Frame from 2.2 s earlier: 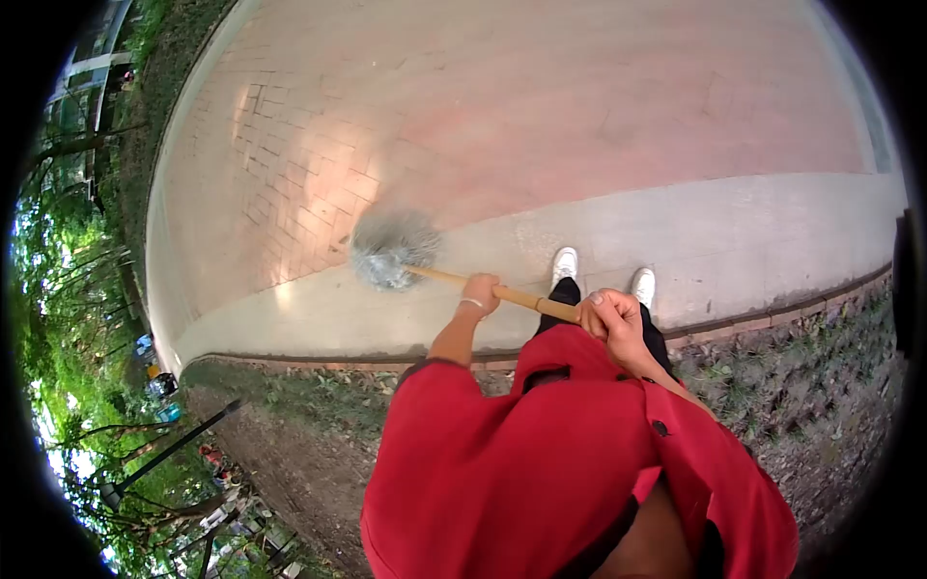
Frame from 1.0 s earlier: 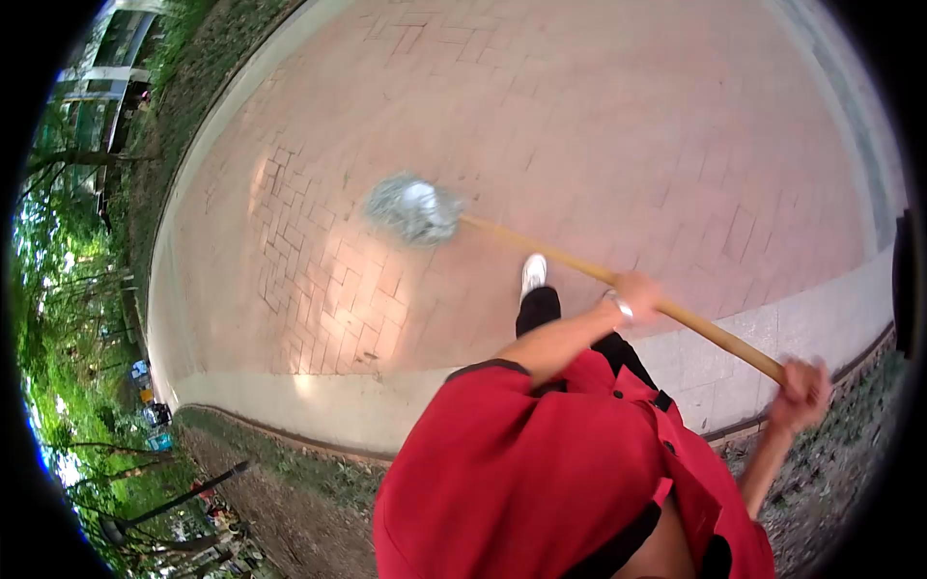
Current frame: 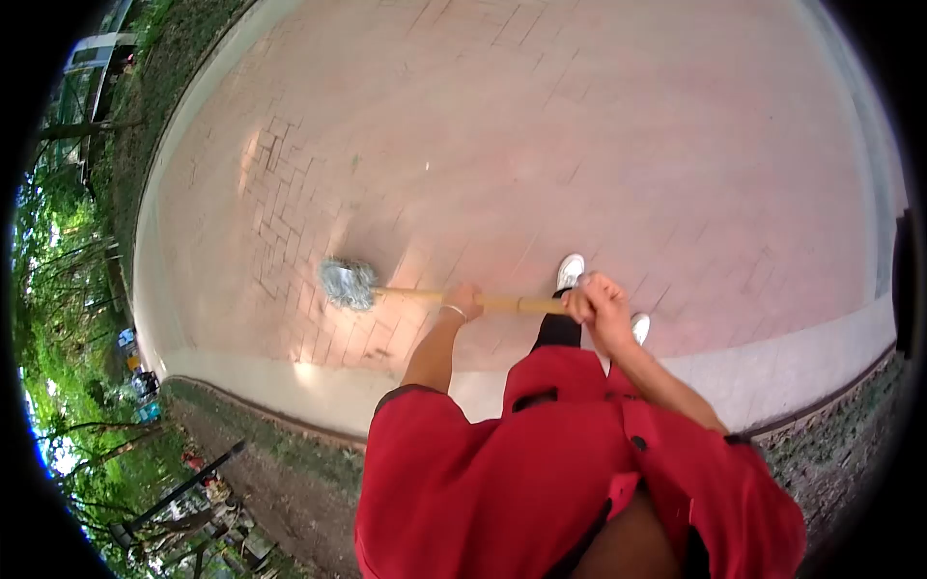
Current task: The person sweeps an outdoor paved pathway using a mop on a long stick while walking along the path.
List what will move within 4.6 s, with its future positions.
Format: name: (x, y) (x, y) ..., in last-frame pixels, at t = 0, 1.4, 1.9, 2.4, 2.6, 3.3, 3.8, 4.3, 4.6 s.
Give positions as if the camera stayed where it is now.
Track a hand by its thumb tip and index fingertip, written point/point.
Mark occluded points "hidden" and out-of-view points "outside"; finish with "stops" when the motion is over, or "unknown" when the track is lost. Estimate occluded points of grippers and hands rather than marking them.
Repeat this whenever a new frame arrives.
string mop with bamboo handle: (420, 295) (488, 284) (640, 170) (574, 87) (441, 73) outside (302, 80) (406, 45) (309, 89)
left hand: (489, 299)/(487, 291) (543, 302)/(539, 299) (721, 295)/(720, 289) (652, 165)/(647, 160) (523, 115)/(517, 112) (556, 23)/(553, 21) (375, 83)/(374, 83) (495, 16)/(494, 16) (389, 80)/(388, 81)
right hand: (594, 277)/(600, 302) (656, 321)/(661, 339) (849, 461)/(836, 475) (810, 167)/(803, 191) (641, 28)/(642, 42) outside outside outside outside

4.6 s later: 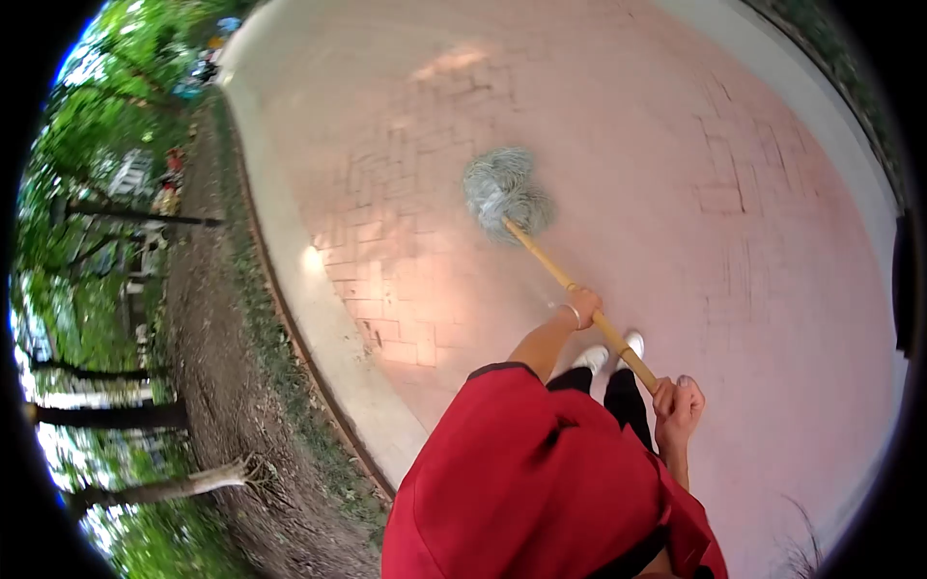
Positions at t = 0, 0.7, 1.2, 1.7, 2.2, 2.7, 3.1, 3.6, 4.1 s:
string mop with bamboo handle: (550, 266) (514, 354) (418, 109) (474, 126) (436, 51) (428, 131) (415, 222) (294, 195) (310, 287)
left hand: (602, 321)/(600, 320) (586, 278)/(588, 288) (486, 103)/(487, 111) (526, 132)/(529, 133) (494, 42)/(489, 40) (467, 110)/(466, 117) (445, 193)/(452, 199) (327, 150)/(326, 151) (343, 256)/(347, 259)
right hand: (696, 390)/(685, 410) (556, 140)/(581, 152) (465, 3)/(490, 9) (461, 4)/(475, 0) outside (416, 6)/(429, 4) (355, 137)/(366, 127) (273, 100)/(286, 95) (257, 215)/(264, 207)

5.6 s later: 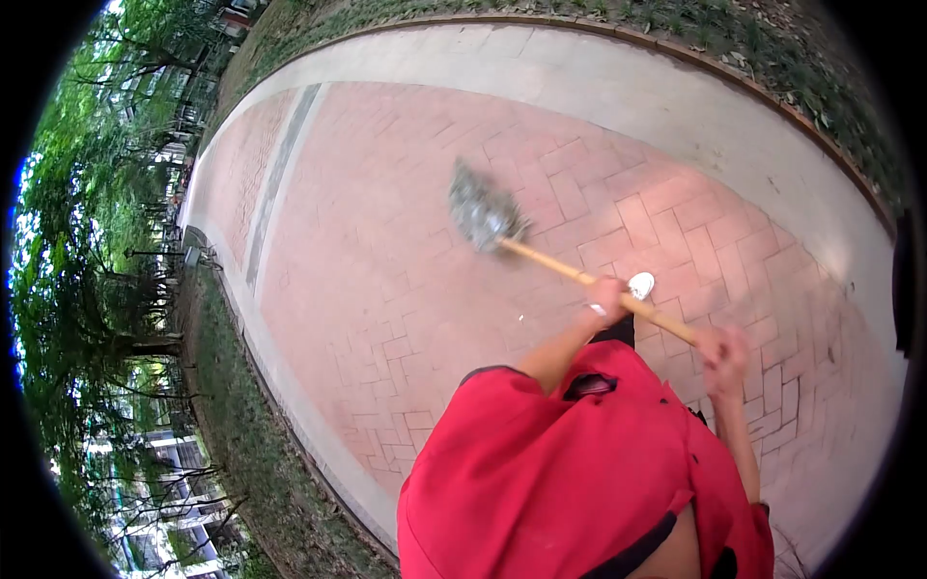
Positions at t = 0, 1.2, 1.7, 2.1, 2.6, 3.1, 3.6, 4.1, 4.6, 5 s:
string mop with bamboo handle: (562, 268) (832, 175) (662, 38) (690, 32) (857, 142) (749, 51) (805, 126) hidden (801, 111) hidden
left hand: (626, 302)/(625, 298) (828, 279)/(830, 277) (680, 93)/(675, 94) (705, 94)/(705, 95) (847, 222)/(849, 220) (752, 121)/(751, 120) (794, 205)/(794, 205) (866, 268)/(869, 266) (783, 159)/(780, 158) (878, 264)/(878, 265)

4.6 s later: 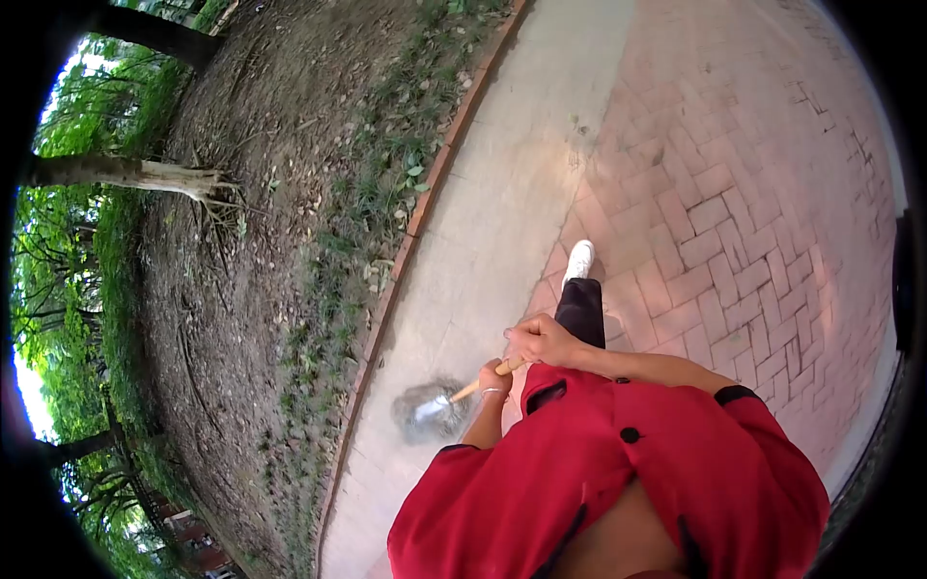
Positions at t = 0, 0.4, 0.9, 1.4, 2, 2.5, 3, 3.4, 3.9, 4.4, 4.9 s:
string mop with bamboo handle: (466, 389) (529, 155) (572, 58) (570, 217) (690, 48) (667, 184) (767, 123) (706, 72) (591, 77) outside outside
left hand: (509, 361)/(507, 360) (606, 194)/(606, 191) (653, 105)/(650, 102) (605, 238)/(597, 250) (725, 106)/(719, 109) (685, 220)/(678, 225) (789, 175)/(782, 178) (729, 122)/(721, 128) (625, 126)/(618, 135) outside (664, 50)/(659, 54)
right hand: (516, 327)/(531, 346) (688, 103)/(693, 134) (762, 58)/(771, 87) (662, 118)/(678, 133) (818, 96)/(820, 127) (792, 140)/(805, 169) unknown

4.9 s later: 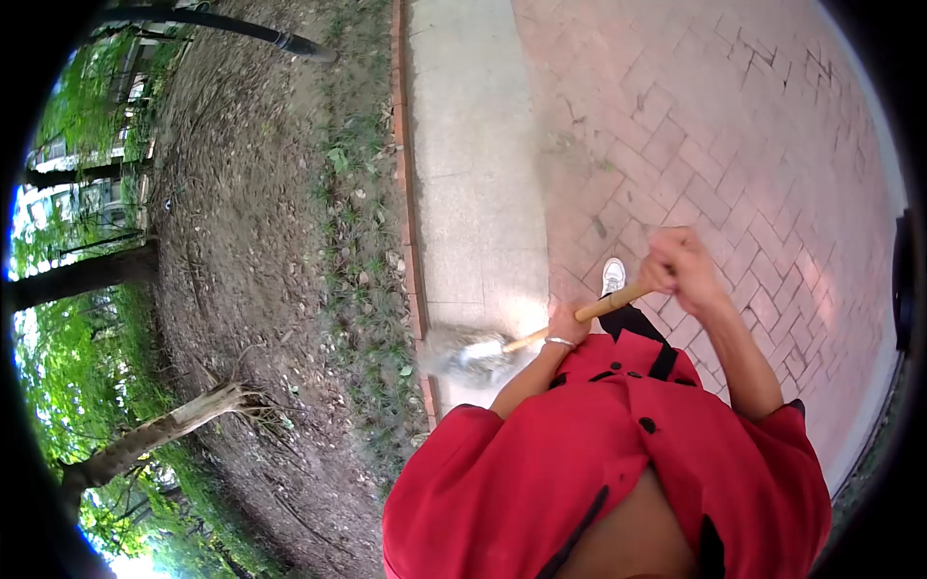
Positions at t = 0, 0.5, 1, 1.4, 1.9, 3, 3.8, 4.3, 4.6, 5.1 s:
string mop with bamboo handle: (529, 340) (669, 127) (577, 167) (504, 176) outside outside outside outside (451, 102) (449, 361)
left hand: (594, 308)/(589, 310) (722, 161)/(713, 168) (630, 179)/(621, 189) (562, 183)/(555, 195) (525, 4)/(521, 13) outside outside (511, 37)/(499, 35) (431, 204)/(429, 197) (403, 352)/(408, 347)
right hand: (667, 233)/(686, 266) (862, 211)/(849, 253) (810, 160)/(812, 211) (595, 56)/(625, 90) outside outside outside (496, 2)/(481, 29) (249, 349)/(258, 337) (244, 361)/(246, 337)

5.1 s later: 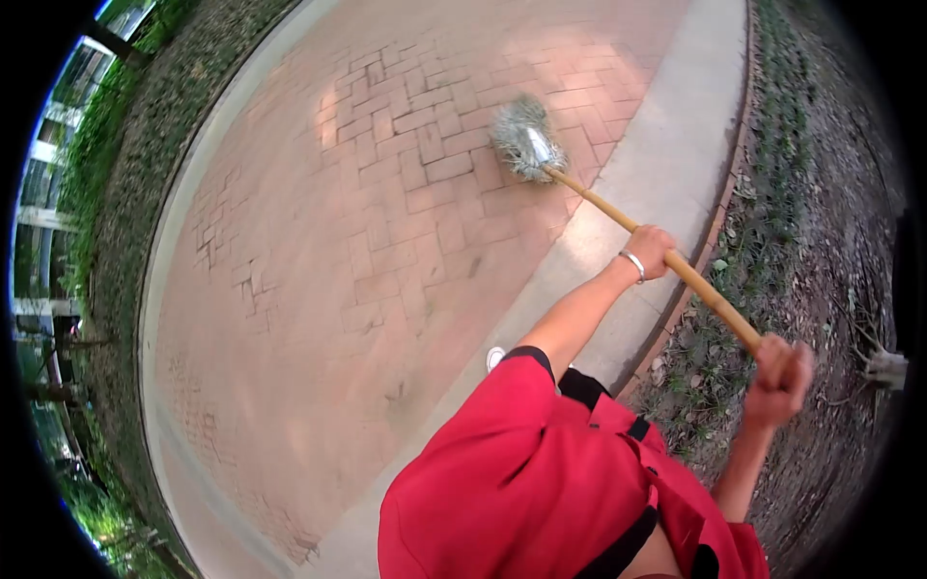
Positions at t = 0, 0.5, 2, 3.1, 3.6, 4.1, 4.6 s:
string mop with bamboo handle: (608, 210) (448, 351) (371, 470) (351, 510) (409, 485) (366, 514) (522, 347)
left hand: (669, 259)/(661, 260) (536, 351)/(527, 360) (426, 452)/(425, 453) (396, 488)/(395, 488) (468, 444)/(467, 446) (425, 487)/(423, 491) (608, 361)/(597, 367)
right hand: (807, 352)/(787, 381) (671, 341)/(667, 381) (443, 459)/(455, 467) (399, 506)/(392, 500) (458, 473)/(450, 454) (441, 496)/(430, 488) (795, 370)/(790, 352)

